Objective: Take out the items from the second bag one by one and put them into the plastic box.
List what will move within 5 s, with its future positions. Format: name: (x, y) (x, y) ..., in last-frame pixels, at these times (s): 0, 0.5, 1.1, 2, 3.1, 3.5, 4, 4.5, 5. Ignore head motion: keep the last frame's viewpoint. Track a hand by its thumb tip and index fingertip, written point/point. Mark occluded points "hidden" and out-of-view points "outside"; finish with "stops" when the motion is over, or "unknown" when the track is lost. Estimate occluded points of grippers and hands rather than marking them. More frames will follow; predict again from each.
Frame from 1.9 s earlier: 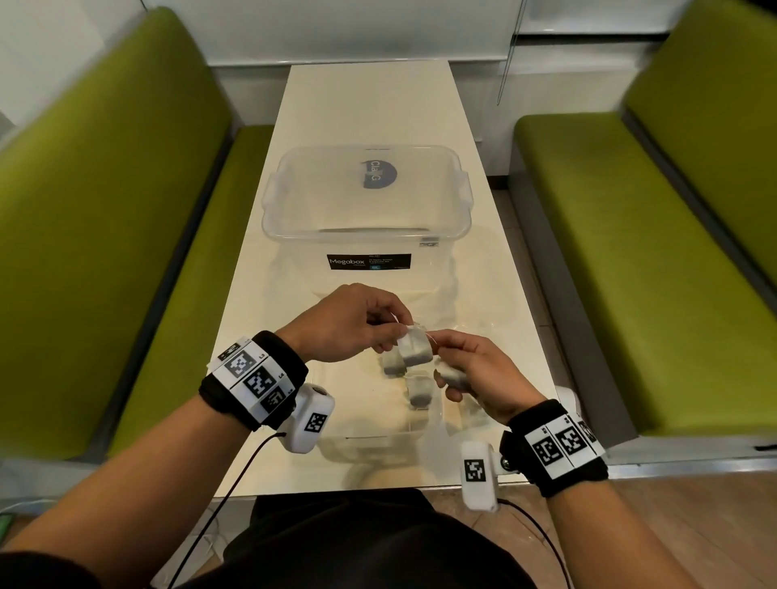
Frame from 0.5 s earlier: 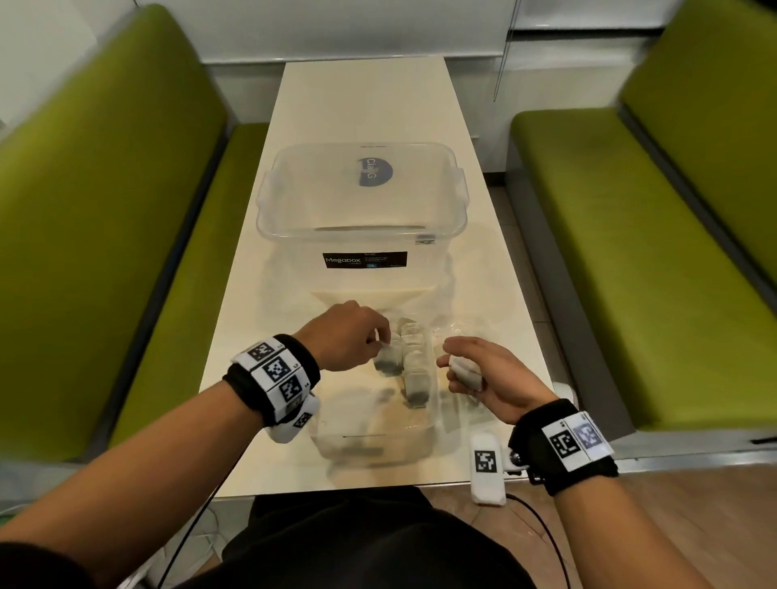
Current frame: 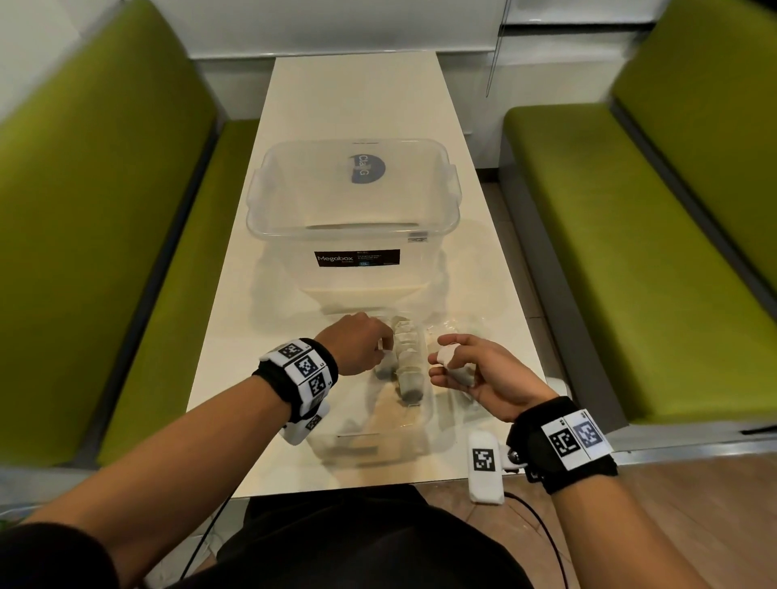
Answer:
small white tea bag: (449, 358) (442, 363) (408, 371) (393, 346) (394, 337) (400, 333) (381, 376) stops
small white tea bag: hidden hidden hidden hidden hidden hidden (464, 370) (452, 368) (442, 364)
left hand: (380, 348)/(387, 348) (387, 333)/(387, 329) (403, 368)/(402, 364) (382, 330)/(385, 326) (384, 330)/(393, 316) (387, 321)/(387, 320) (379, 360)/(384, 363) (385, 352)/(389, 352) (387, 354)/(390, 349)
right hand: (451, 366)/(436, 345) (441, 375)/(434, 342) (400, 383)/(398, 331) (399, 363)/(393, 362) (405, 353)/(411, 344) (407, 346)/(416, 335) (447, 370)/(435, 351) (442, 358)/(423, 368) (439, 372)/(428, 376)

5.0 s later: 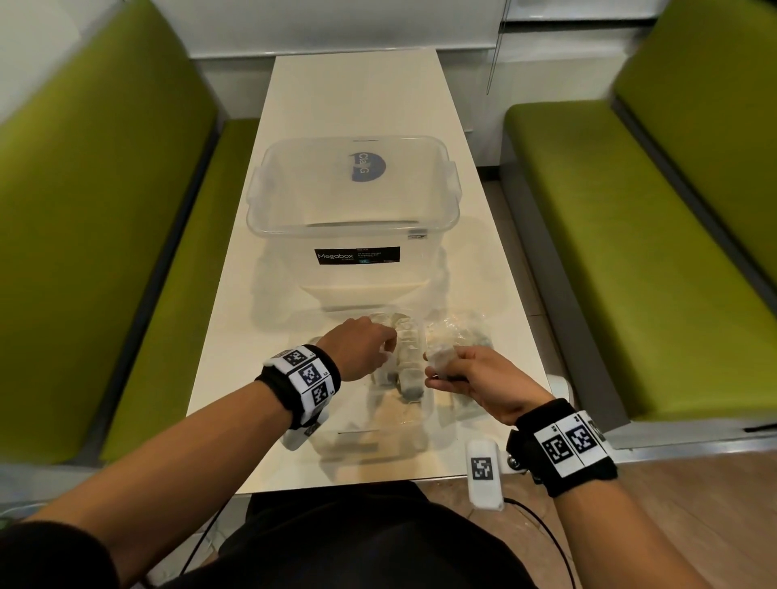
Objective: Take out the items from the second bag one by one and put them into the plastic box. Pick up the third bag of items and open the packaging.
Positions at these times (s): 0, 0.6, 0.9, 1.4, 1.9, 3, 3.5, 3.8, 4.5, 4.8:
small white tea bag: (442, 361) (415, 351) (410, 344) (377, 364) (386, 386) stops
clear plastic bag of tea bags: (458, 342) (458, 342) (458, 342) (458, 342) (463, 355) (468, 315) (431, 332) (428, 346) (411, 348) (420, 348)
bunch of white tea bags: hidden hidden hidden hidden hidden hidden hidden hidden (397, 325) (377, 307)
left hand: (387, 351)/(390, 347) (409, 339)/(413, 333) (403, 331)/(406, 328) (373, 347)/(377, 348) (386, 369)/(386, 367) (401, 307)/(402, 292) (383, 309)/(395, 309) (399, 352)/(400, 333) (378, 321)/(376, 335) (360, 305)/(365, 313)
right hand: (439, 369)/(428, 372) (409, 373)/(396, 357) (414, 365)/(404, 352) (429, 371)/(430, 352) (456, 351)/(482, 326) (450, 352)/(475, 303) (434, 369)/(440, 310) (437, 384)/(446, 321) (421, 381)/(427, 325) (420, 383)/(427, 332)

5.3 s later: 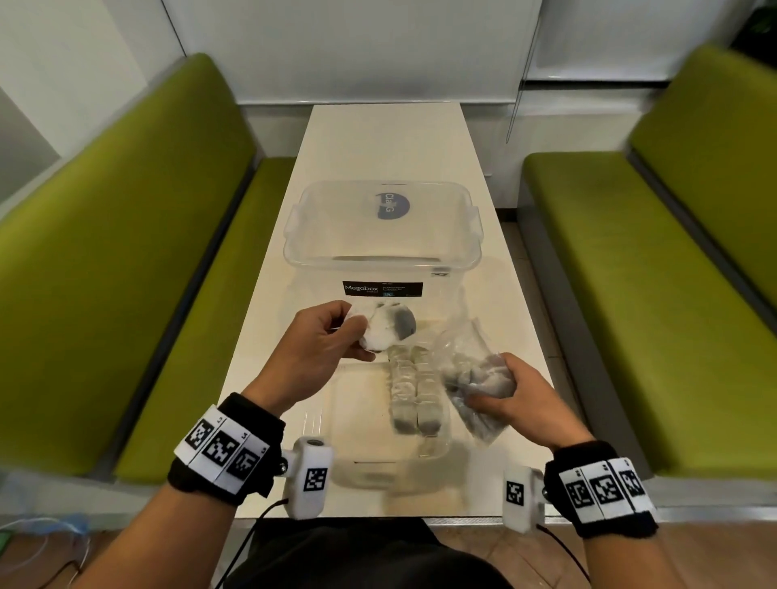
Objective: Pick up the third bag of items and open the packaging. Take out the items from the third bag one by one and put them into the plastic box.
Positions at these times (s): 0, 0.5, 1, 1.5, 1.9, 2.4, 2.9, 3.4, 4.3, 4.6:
clear plastic bag of tea bags: (475, 379) (475, 395) stops
bunch of white tea bags: (387, 325) (377, 352) (396, 365) (404, 370) (410, 369) (421, 364) (430, 368) (437, 360) (466, 373) (472, 376)
small white tea bag: hidden hidden hidden hidden hidden hidden (400, 366) (398, 369) (374, 358) (379, 359)
left hand: (361, 318)/(367, 337) (355, 345)/(364, 360) (376, 354)/(374, 373) (392, 348)/(393, 363) (406, 361)/(401, 383) (402, 353)/(400, 372) (394, 363)/(393, 356) (389, 356)/(393, 352) (366, 344)/(369, 345) (373, 348)/(373, 346)
right hand: (461, 400)/(480, 373) (467, 398)/(497, 385) (395, 407)/(410, 311) (376, 383)/(385, 352) (386, 388)/(398, 370) (401, 373)/(394, 367) (410, 365)/(397, 367) (401, 393)/(416, 373) (443, 370)/(441, 371) (449, 375)/(446, 374)

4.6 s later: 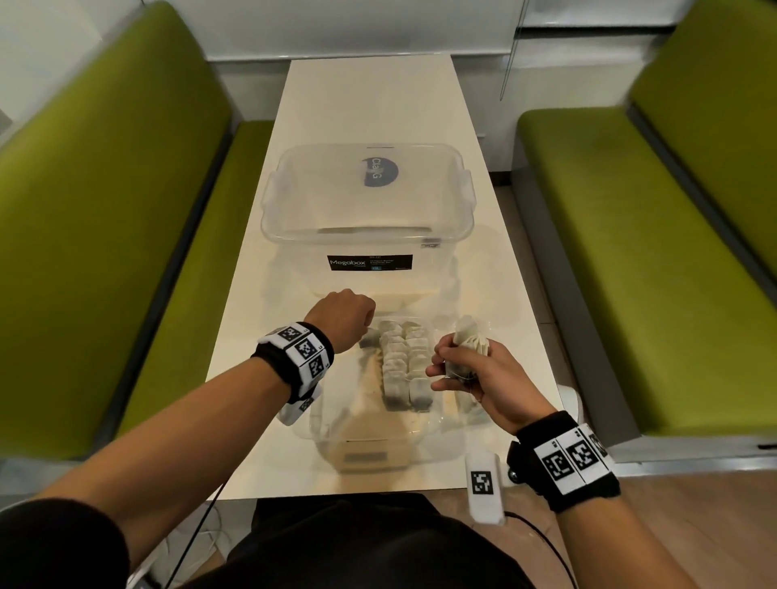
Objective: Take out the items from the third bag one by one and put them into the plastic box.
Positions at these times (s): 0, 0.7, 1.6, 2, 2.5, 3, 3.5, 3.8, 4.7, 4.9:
bunch of white tea bags: (465, 353) (457, 354) (432, 365) (451, 371) (455, 353) (455, 342) (451, 343) (450, 347) (456, 360) (453, 363)
small white tea bag: hidden hidden (407, 350) (417, 330) (407, 344) (403, 336) (399, 333) (386, 330) (370, 342) (371, 342)
left hand: (363, 325)/(363, 323) (367, 322)/(354, 310) (403, 348)/(399, 345) (398, 330)/(398, 334) (396, 352)/(392, 342) (386, 329)/(385, 326) (384, 324)/(382, 324) (369, 316)/(373, 315) (364, 328)/(365, 325) (365, 328)/(363, 319)
right hand: (441, 352)/(438, 352) (432, 346)/(429, 351) (399, 386)/(389, 372) (430, 337)/(399, 350) (422, 345)/(413, 340) (416, 351)/(413, 336) (414, 344)/(409, 337) (417, 342)/(412, 335) (442, 357)/(426, 360) (437, 358)/(424, 359)

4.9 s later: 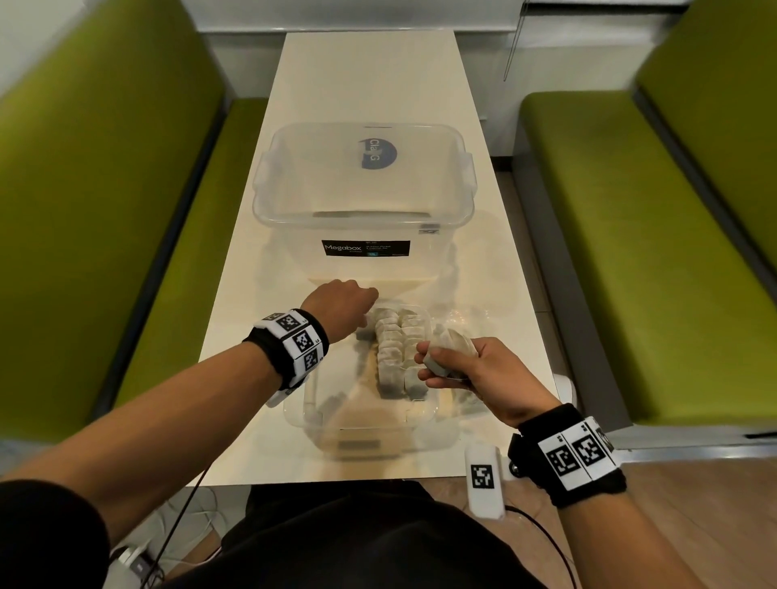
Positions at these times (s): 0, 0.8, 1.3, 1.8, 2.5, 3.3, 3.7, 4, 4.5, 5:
bunch of white tea bags: (449, 352) (441, 352) (432, 343) (442, 340) (456, 339) (463, 341) (463, 342) (462, 344) (403, 320) (398, 318)
small white tea bag: hidden hidden (410, 343) (411, 340) (360, 328) (364, 333) (363, 336) (363, 334) (369, 337) (369, 335)
left hand: (360, 315)/(357, 306) (380, 318)/(368, 308) (403, 329)/(406, 323) (401, 320)/(403, 318) (354, 311)/(353, 310) (367, 328)/(360, 316) (356, 325)/(361, 321) (366, 327)/(358, 325) stops
right hand: (433, 348)/(419, 348) (430, 353)/(420, 363) (412, 369)/(413, 369) (411, 358)/(411, 352) (431, 347)/(428, 341) (440, 343)/(435, 341) (439, 343)/(434, 342) (442, 345)/(434, 343) (379, 328)/(380, 308) (378, 316)/(375, 325)

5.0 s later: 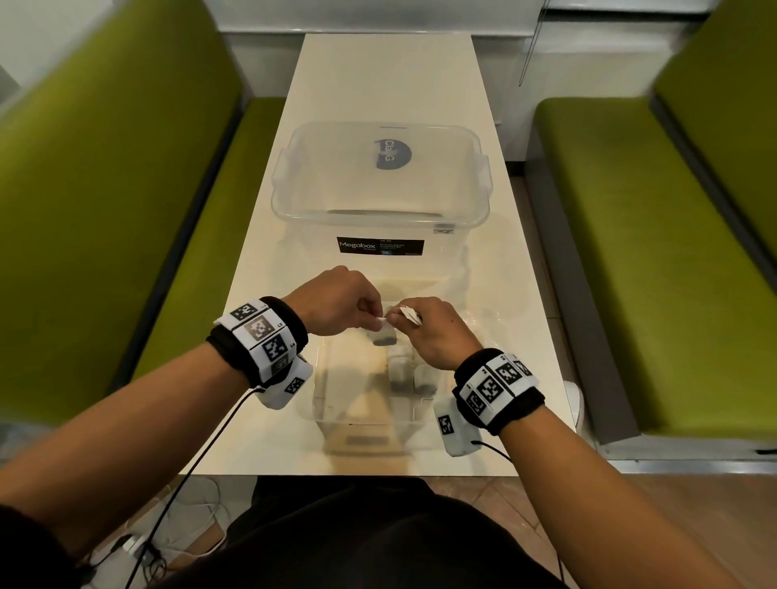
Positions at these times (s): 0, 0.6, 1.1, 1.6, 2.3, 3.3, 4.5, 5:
bunch of white tea bags: (410, 316) (477, 344) (468, 354) (454, 348) (437, 338) (454, 343) (450, 343) (443, 340)
small white tea bag: hidden hidden hidden hidden (406, 334) (376, 341) (377, 337) (378, 345)
left hand: (380, 323)/(375, 320) (375, 329)/(368, 326) (374, 318)/(355, 305) (382, 324)/(368, 320) (403, 319)/(401, 319) (376, 336)/(371, 336) (373, 321)/(362, 312) (368, 308)/(357, 307)
right hand: (391, 313)/(387, 322) (456, 327)/(444, 342) (459, 344)/(436, 351) (441, 349)/(436, 357) (408, 354)/(406, 342) (457, 339)/(438, 360) (452, 339)/(436, 354) (445, 340)/(434, 351)

